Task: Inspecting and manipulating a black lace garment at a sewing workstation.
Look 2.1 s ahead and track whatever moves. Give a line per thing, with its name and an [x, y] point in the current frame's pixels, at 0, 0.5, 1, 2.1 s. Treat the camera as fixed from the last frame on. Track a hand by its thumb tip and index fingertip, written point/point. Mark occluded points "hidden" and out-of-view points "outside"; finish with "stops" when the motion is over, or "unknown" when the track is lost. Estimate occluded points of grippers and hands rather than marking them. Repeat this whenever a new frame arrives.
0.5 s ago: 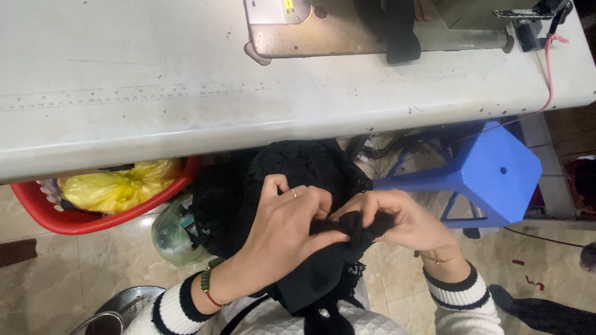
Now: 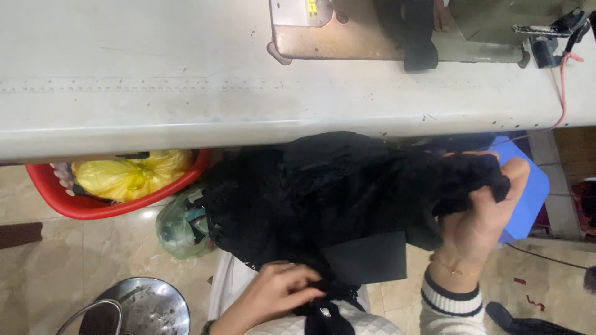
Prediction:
black lace garment: [335, 205] [323, 199] [339, 202] [327, 211]
left hand: [321, 295]/[317, 282] [366, 228]/[316, 198] [330, 237]/[342, 224] [371, 206]/[366, 207]
right hand: [474, 183]/[497, 190] [465, 210]/[475, 200] [512, 223]/[527, 241] [409, 211]/[426, 210]

